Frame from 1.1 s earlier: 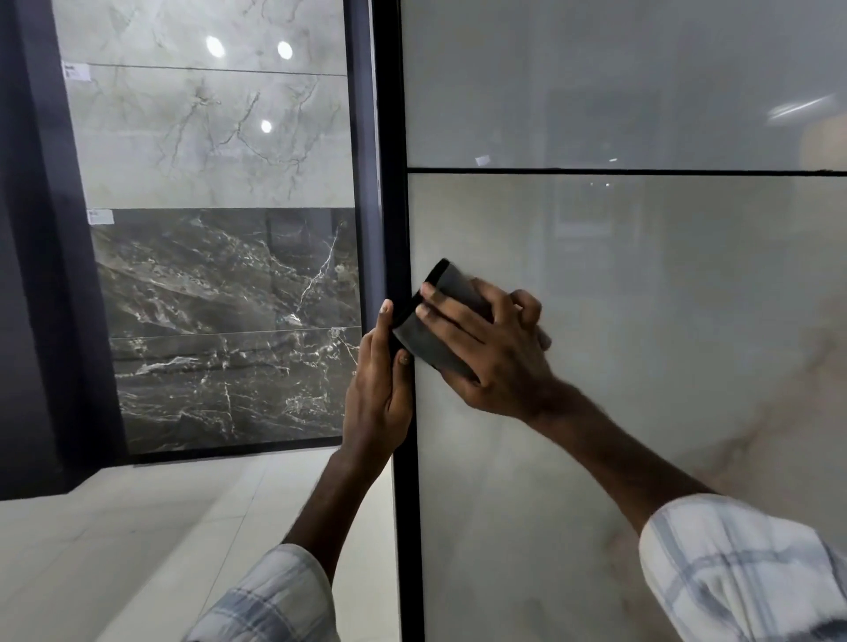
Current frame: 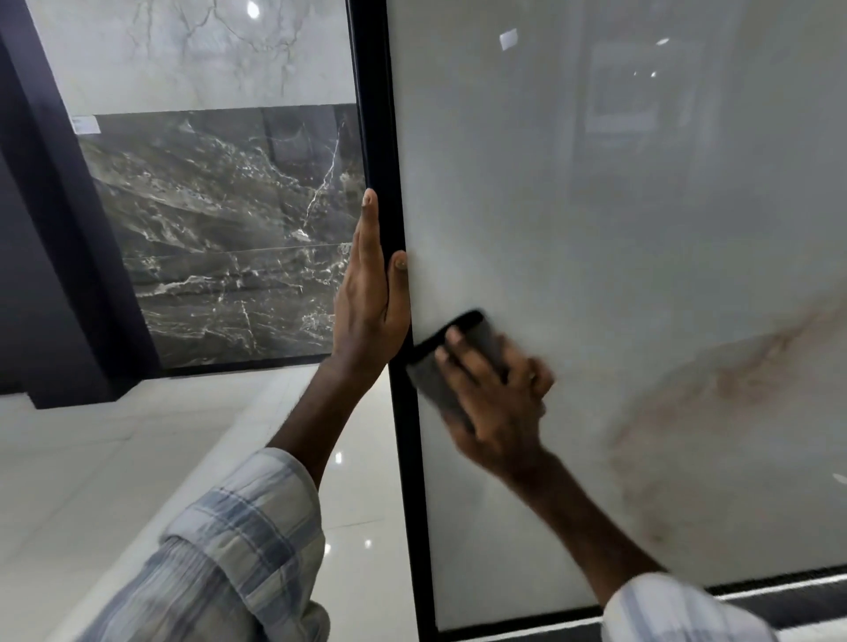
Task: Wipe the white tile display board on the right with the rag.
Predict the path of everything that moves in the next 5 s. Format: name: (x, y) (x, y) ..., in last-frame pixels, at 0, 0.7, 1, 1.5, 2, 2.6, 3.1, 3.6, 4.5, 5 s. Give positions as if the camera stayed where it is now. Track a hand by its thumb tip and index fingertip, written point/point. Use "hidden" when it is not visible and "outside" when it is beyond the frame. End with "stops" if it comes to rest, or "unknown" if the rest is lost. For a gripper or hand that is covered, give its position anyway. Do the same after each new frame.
dark gray rag: (457, 367) (532, 340) (480, 408) (693, 361) (605, 130) (704, 448) (594, 614) (826, 561) outside hidden
left hand: (392, 251)/(358, 195) (409, 312)/(385, 259) (408, 312)/(385, 261) (457, 310)/(438, 253) (486, 310)/(488, 265) (500, 422)/(508, 381) (512, 621)/(528, 590) (558, 577)/(575, 575) unknown
right hand: (448, 386)/(442, 341) (492, 368)/(518, 320) (476, 433)/(463, 395) (683, 329)/(741, 316) (585, 136)/(623, 71) (707, 431)/(758, 443) (615, 592)/(618, 598) (805, 547)/(826, 568) outside unknown

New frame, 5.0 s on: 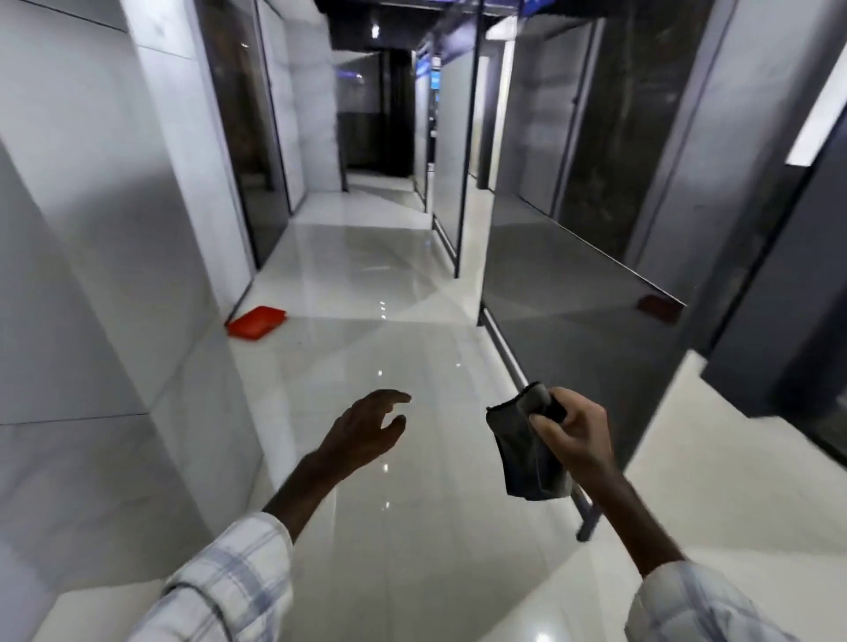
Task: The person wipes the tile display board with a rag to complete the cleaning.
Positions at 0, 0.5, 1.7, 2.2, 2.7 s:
dark gray rag: (528, 445) (355, 330) (300, 221) (279, 214) (257, 230)
left hand: (405, 417)/(411, 396) (265, 333)/(268, 320) (260, 220)/(259, 222) (249, 209)/(245, 215) (237, 233)/(234, 236)
right hand: (538, 420)/(555, 424) (361, 306)/(361, 301) (300, 213)/(297, 207) (280, 211)/(276, 208) (258, 227)/(255, 227)

